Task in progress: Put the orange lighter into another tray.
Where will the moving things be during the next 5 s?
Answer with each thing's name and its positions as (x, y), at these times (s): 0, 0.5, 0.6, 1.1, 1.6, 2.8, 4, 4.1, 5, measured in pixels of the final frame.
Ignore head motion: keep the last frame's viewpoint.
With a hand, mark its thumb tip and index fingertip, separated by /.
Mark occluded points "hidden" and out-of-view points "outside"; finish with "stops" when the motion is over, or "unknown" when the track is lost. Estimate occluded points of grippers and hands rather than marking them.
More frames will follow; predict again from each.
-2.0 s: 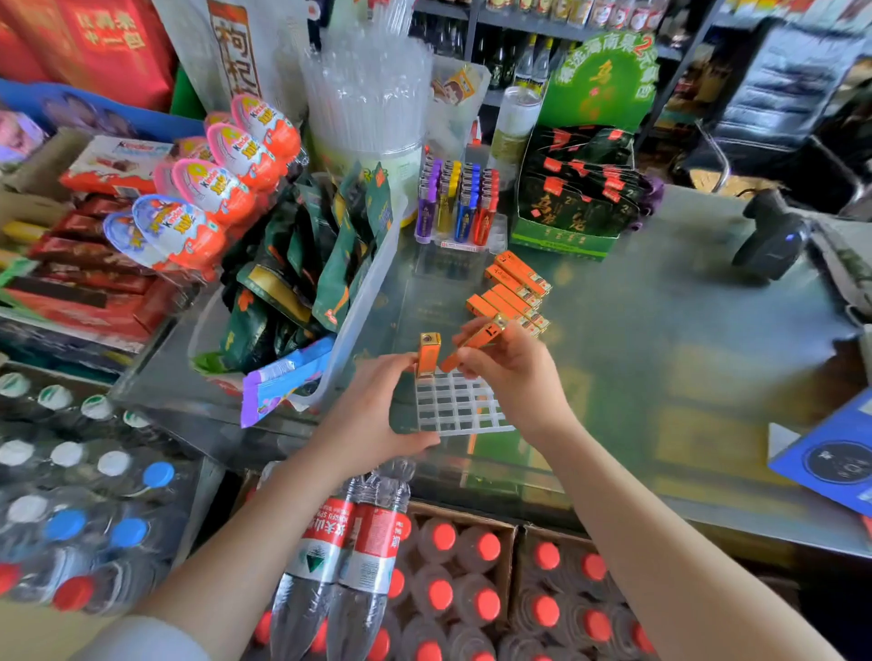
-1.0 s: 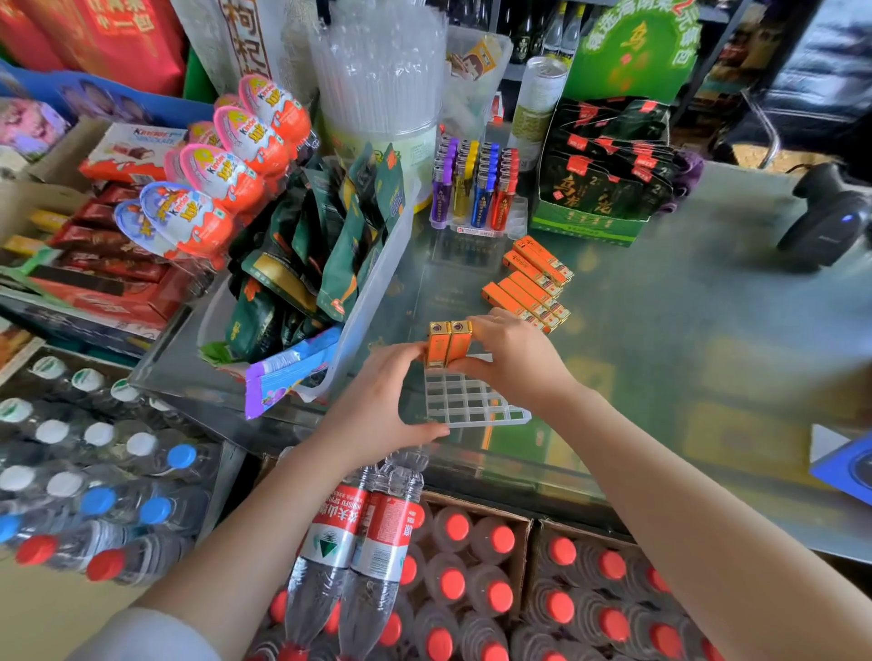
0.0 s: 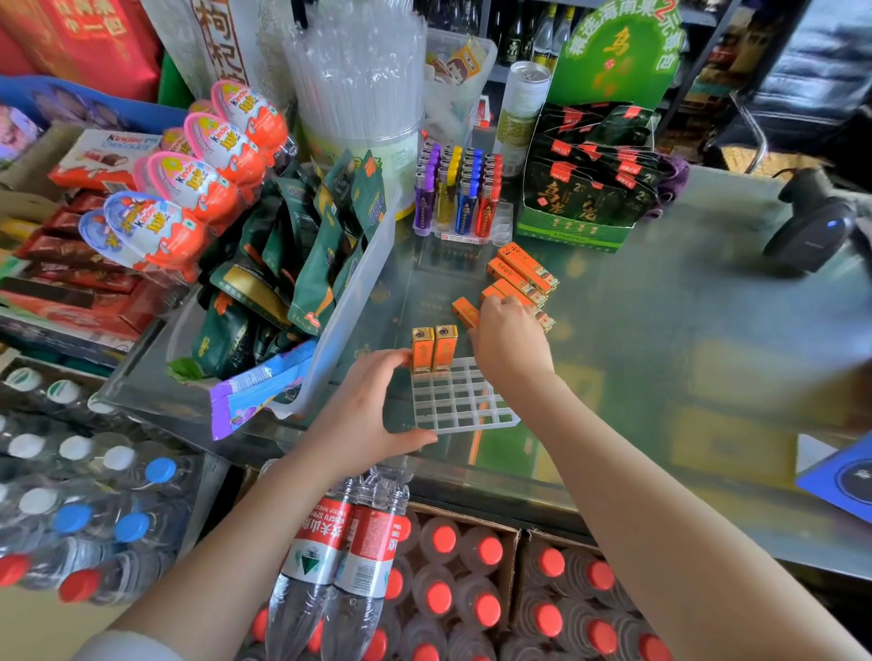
orange boxed lighter: (467, 313) (480, 324) (474, 334) (458, 350) (450, 342) (475, 345) stops
orange boxed lighter: (493, 293) (493, 293) (493, 293) (493, 293) (493, 293) (495, 304) (503, 351) (501, 352) (486, 323)
left hand: (435, 432)/(419, 352) (430, 436)/(413, 353) (430, 436)/(411, 353) (430, 435)/(409, 353) (434, 435)/(412, 356) (439, 430)/(421, 339) (436, 445)/(419, 353) (436, 445)/(417, 353) (443, 413)/(425, 334)
right hand: (486, 325)/(493, 312) (482, 330)/(482, 324) (475, 339)/(476, 333) (453, 361)/(455, 347) (454, 356)/(458, 351) (500, 325)/(517, 316) (497, 361)/(489, 364) (494, 363)/(492, 369) (539, 322)/(552, 317)

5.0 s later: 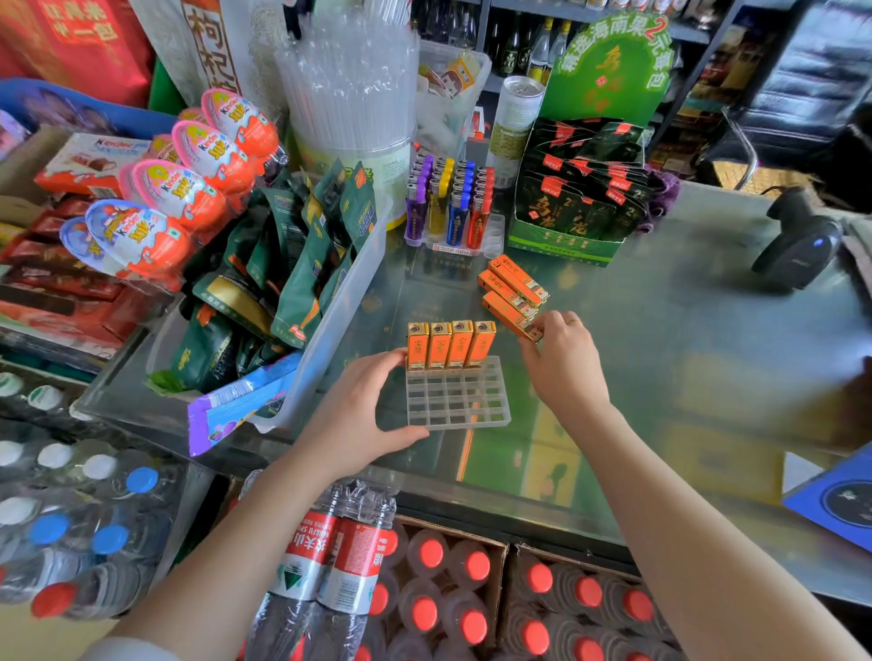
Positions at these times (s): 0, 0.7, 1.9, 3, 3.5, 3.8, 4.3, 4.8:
clear plastic grid tray: (456, 394) (455, 395) (452, 388) (455, 390) (435, 402) (472, 384) (454, 385) (453, 383)
orange boxed lighter: (511, 315) (505, 337) (489, 326) stops
orange boxed lighter: (505, 293) (505, 293) (497, 288) (531, 323) (451, 357) (426, 358) (411, 354) (411, 354)
left hand: (430, 428)/(413, 347) (428, 431)/(411, 350) (429, 423)/(406, 348) (438, 436)/(405, 358) (437, 437)/(409, 363) (429, 435)/(413, 369) (425, 423)/(406, 346) (431, 417)/(408, 342)
right hand: (528, 336)/(541, 330) (510, 337)/(509, 328) (526, 333)/(500, 319) (506, 336)/(507, 335) (421, 371)/(439, 380) (410, 367)/(433, 368) (515, 342)/(504, 346) (521, 290)/(523, 277)

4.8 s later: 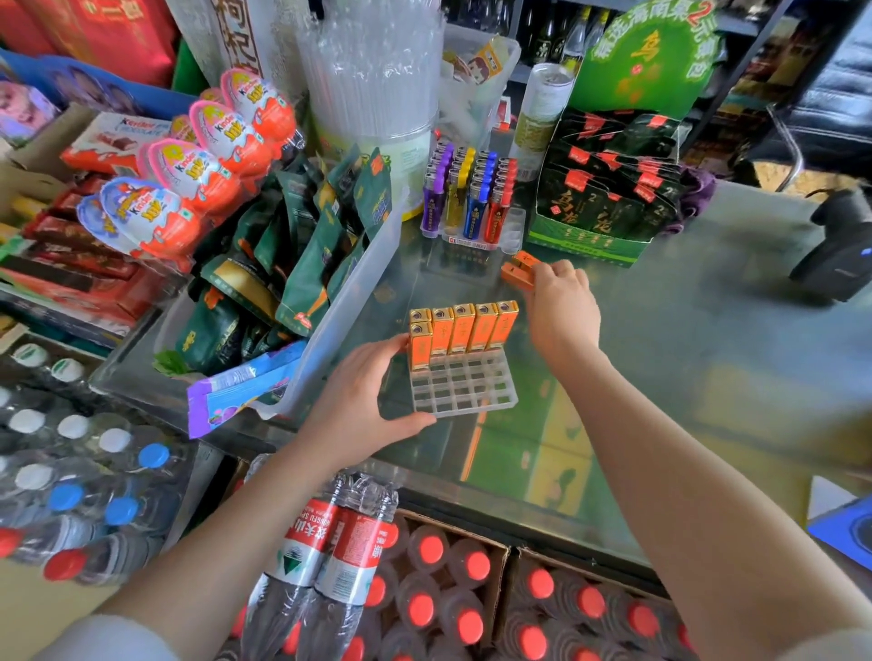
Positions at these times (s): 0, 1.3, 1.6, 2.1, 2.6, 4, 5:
clear plastic grid tray: (461, 380) (450, 394) (443, 395) (450, 392) (465, 375) (450, 389) (459, 386)
orange boxed lighter: (518, 275) (438, 355) (439, 352) (438, 350) (447, 338) (447, 345) (480, 368)
right hand: (538, 287)/(541, 274) (437, 358)/(439, 358) (438, 354)/(453, 354) (423, 345)/(429, 301) (557, 292)/(546, 283) (439, 340)/(457, 319) (461, 368)/(468, 331)

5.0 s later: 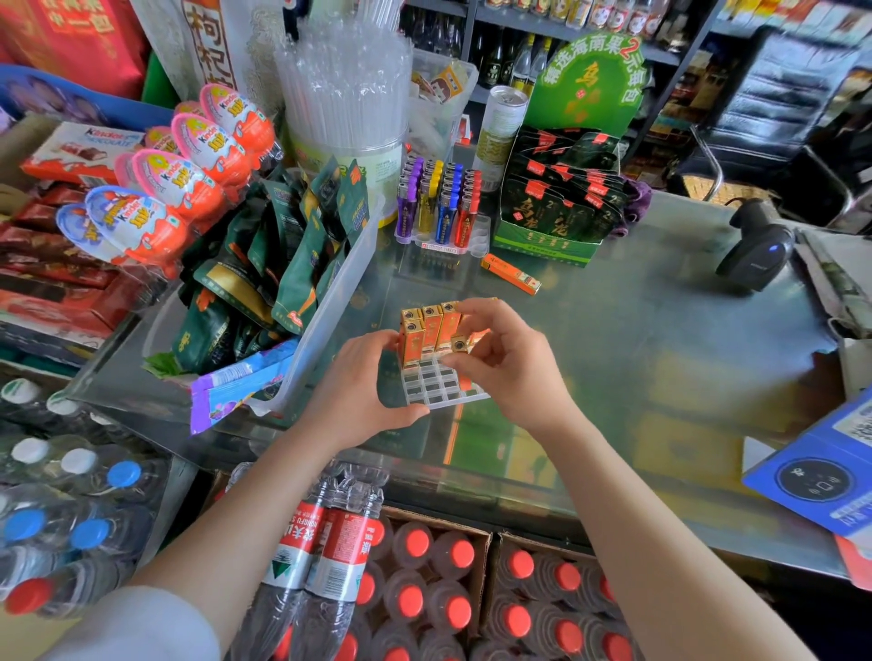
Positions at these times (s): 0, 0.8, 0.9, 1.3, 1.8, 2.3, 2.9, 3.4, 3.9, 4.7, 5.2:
orange boxed lighter: (462, 357) (443, 335) (441, 333) (445, 332) (433, 336) (435, 329) stops
orange boxed lighter: (511, 274) (511, 274) (511, 274) (511, 274) (511, 274) (507, 269) (492, 291) (529, 345) (472, 333) (457, 328) (455, 327)
right hand: (444, 358)/(450, 323) (443, 331)/(442, 306) (441, 328)/(439, 306) (444, 328)/(447, 305) (422, 348)/(430, 303) (524, 292)/(516, 273) (505, 292)/(508, 286) (528, 325)/(511, 322) (465, 334)/(465, 317) (457, 318)/(462, 308) (463, 390)/(495, 363)

